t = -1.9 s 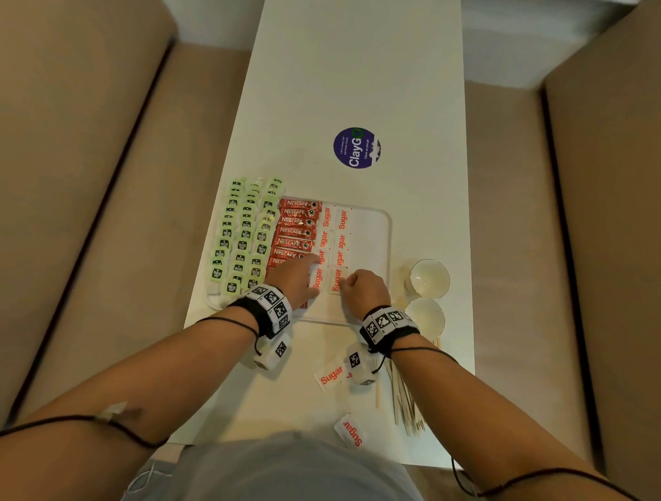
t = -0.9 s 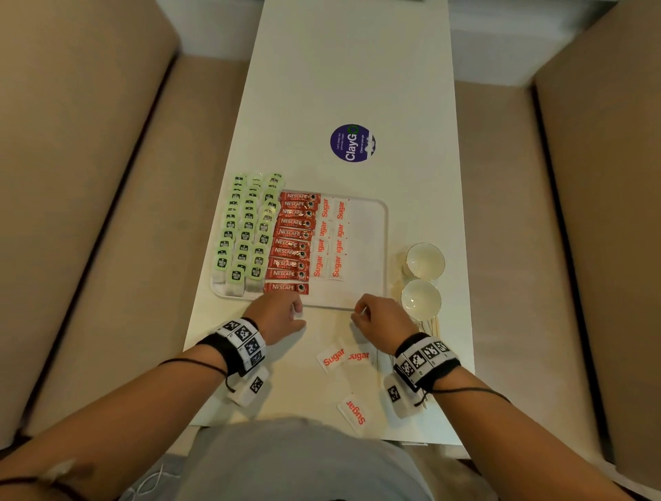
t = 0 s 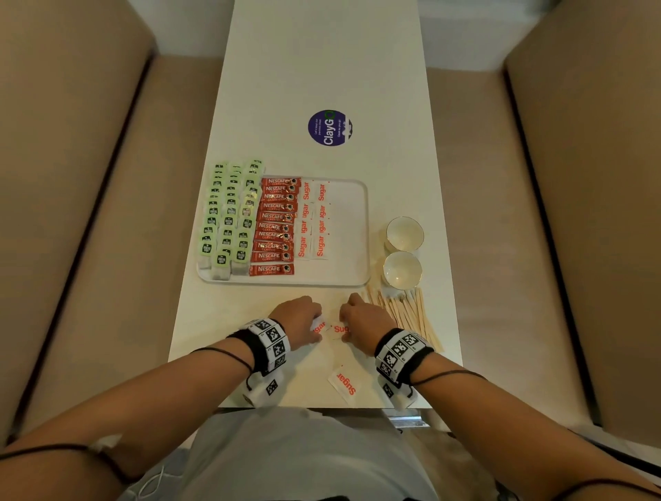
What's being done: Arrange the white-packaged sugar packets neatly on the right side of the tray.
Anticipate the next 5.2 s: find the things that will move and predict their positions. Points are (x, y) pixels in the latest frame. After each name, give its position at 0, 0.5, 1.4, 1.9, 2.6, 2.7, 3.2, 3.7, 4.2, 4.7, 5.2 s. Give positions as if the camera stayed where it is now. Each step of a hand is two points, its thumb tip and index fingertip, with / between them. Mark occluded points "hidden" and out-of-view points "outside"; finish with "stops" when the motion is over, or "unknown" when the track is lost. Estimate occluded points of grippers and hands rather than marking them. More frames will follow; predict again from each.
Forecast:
white sugar packet: (318, 329) (307, 302) (298, 298) (296, 315) (292, 320) (289, 318) (286, 298) (273, 286) (262, 286) (253, 282) (257, 281)
white sugar packet: (342, 329) (331, 320) (317, 299) (313, 318) (308, 323) (305, 322) (294, 302) (280, 289) (268, 292) (269, 284) (277, 283)
white sugar packet: (345, 383) (345, 383) (345, 383) (345, 383) (339, 364) (335, 349) (313, 306) (304, 285) (305, 264) (300, 263) (300, 260)
left hand: (322, 335)/(317, 322) (317, 306)/(314, 302) (314, 303)/(319, 296) (308, 326)/(308, 325) (303, 331)/(303, 330) (302, 327)/(309, 323) (300, 298)/(300, 308) (288, 285)/(290, 294) (273, 284)/(281, 286) (269, 279)/(276, 280) (275, 280)/(275, 279)
right hand: (344, 334)/(346, 317) (341, 313)/(335, 308) (326, 291)/(322, 294) (333, 352)/(352, 345) (333, 366)/(352, 357) (331, 353)/(349, 353) (318, 305)/(319, 309) (311, 286)/(317, 299) (311, 264)/(317, 275) (308, 263)/(314, 273) (304, 259)/(312, 271)

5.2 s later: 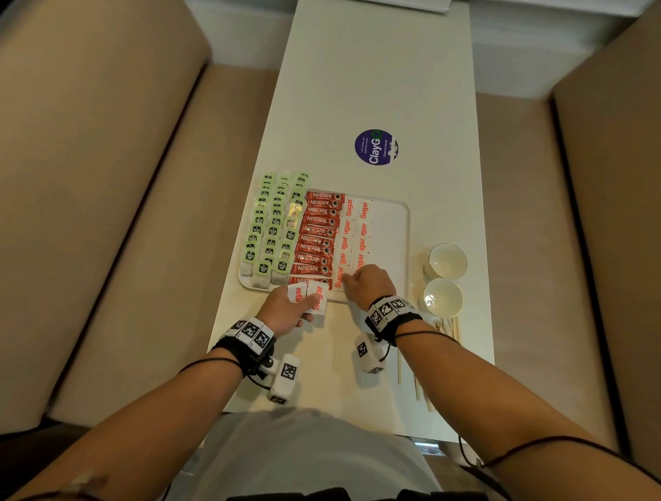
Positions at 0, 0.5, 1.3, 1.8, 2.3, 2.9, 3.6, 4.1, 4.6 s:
white sugar packet: (297, 293) (306, 288) (308, 291) (312, 290) (325, 297) (336, 299) (344, 286) stops
white sugar packet: (318, 297) (327, 291) (358, 277) stops
left hand: (316, 295)/(316, 293) (324, 288)/(325, 285) (316, 295)/(320, 292) (309, 298)/(323, 300) (326, 301)/(330, 294) (329, 300)/(333, 299) (340, 295)/(339, 266) (343, 292)/(346, 269) (342, 294)/(346, 269)
right hand: (344, 275)/(351, 289) (340, 285)/(341, 303) (362, 278)/(363, 295) (361, 281)/(367, 299) (339, 287)/(342, 292) (344, 291)/(345, 300) (352, 279)/(355, 287) (358, 270)/(364, 280) (365, 271)/(369, 278)

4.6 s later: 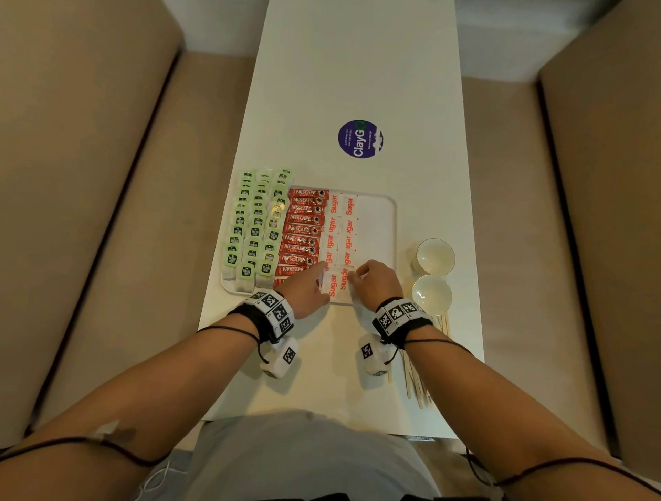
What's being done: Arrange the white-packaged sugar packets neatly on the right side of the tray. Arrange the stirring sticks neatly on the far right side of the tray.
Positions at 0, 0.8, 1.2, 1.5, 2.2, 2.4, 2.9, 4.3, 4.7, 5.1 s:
pile of wooden stirring sticks: (424, 361) (424, 361) (433, 364) (443, 367) (424, 366) (405, 359) (356, 356) (308, 368) stops
left hand: (329, 295)/(332, 269) (329, 324)/(330, 317) (350, 335)/(347, 320) (384, 355)/(372, 327) (410, 395)/(387, 343) (385, 388)/(375, 337) (324, 354)/(337, 325) (310, 337)/(311, 331) (306, 332)/(315, 324) (318, 331)/(308, 323)
right hand: (352, 270)/(356, 277) (394, 322)/(401, 335) (425, 341)/(452, 349) (435, 353)/(464, 361) (431, 365)/(420, 369) (411, 367)/(398, 367) (361, 358)/(353, 360) (330, 334)/(332, 329) (335, 335)/(334, 330) (320, 330)/(330, 322)

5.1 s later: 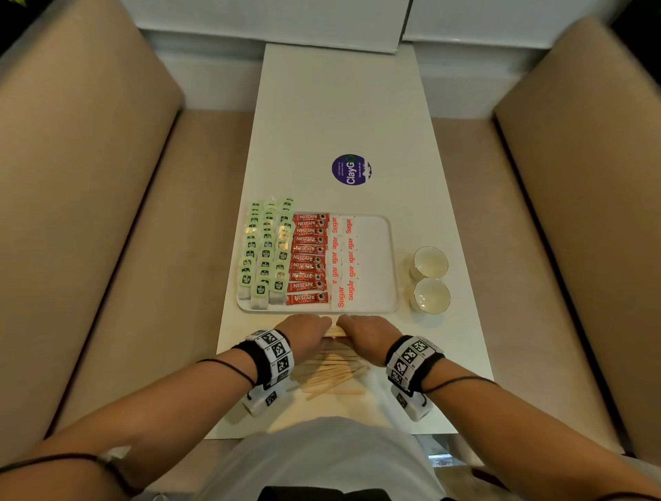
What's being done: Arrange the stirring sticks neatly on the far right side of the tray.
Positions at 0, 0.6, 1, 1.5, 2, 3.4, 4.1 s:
bundle of wooden stirring sticks: (335, 331) (335, 317) (336, 313) (337, 293) (334, 299) (312, 255) (310, 253)
left hand: (333, 337)/(323, 331) (343, 327)/(329, 331) (350, 319)/(351, 317) (345, 308)/(343, 299) (349, 320)/(344, 275) (316, 236)/(325, 241) (314, 234)/(323, 252)
right hand: (335, 335)/(343, 329) (338, 286)/(353, 304) (329, 291)/(347, 289) (335, 255)/(330, 275) (331, 274)/(343, 292) (327, 312)/(335, 325) (324, 304)/(317, 306)

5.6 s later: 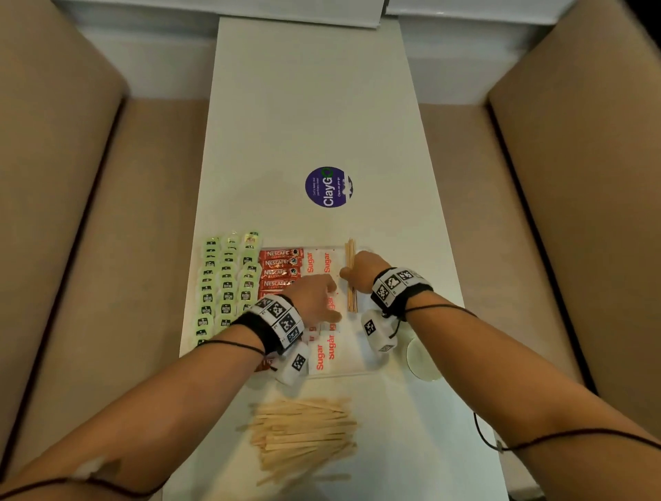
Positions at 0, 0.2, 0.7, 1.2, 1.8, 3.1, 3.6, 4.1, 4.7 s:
pile of wooden stirring sticks: (302, 436) (302, 436) (302, 436) (302, 436) (302, 436) (306, 469) (304, 488) stops
bundle of wooden stirring sticks: (351, 276) (348, 279) (343, 280) (345, 279) (345, 279) (346, 289) stops
left hand: (341, 315)/(333, 288) (323, 287)/(330, 267) (322, 289)/(332, 265) (348, 288)/(334, 258) (336, 276)/(331, 268) (291, 444)/(291, 423) (294, 433)/(289, 422) (296, 431)/(289, 421) (297, 427)/(296, 417)
right hand: (343, 268)/(356, 279) (342, 275)/(350, 281) (339, 269)/(353, 277) (358, 276)/(355, 280) (359, 279)/(357, 266) (312, 440)/(312, 418) (311, 428)/(316, 416) (311, 420)/(317, 415) (308, 417)/(309, 407)

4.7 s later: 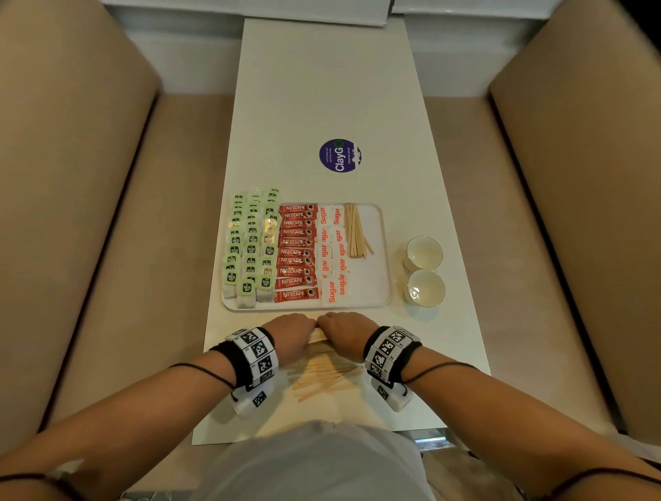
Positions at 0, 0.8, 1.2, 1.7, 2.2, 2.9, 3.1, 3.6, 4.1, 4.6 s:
bundle of wooden stirring sticks: (318, 336) (314, 334) (319, 335) (319, 304) (323, 301) (318, 315) (322, 316) (285, 260) stops
left hand: (312, 342)/(311, 337) (318, 344)/(310, 344) (324, 349)/(316, 342) (320, 322)/(299, 325) (325, 324)/(315, 322) (322, 340)/(317, 331) (332, 328)/(314, 344) (299, 260)/(305, 275) (304, 260)/(314, 267) (307, 266)/(310, 279)
right hand: (322, 334)/(322, 329) (317, 337)/(323, 330) (329, 336)/(336, 332) (331, 259)/(332, 275) (330, 258)/(323, 284) (326, 283)/(335, 302) (315, 283)/(328, 299) (313, 332)/(312, 334) (312, 335)/(305, 333) (313, 317)/(313, 322)

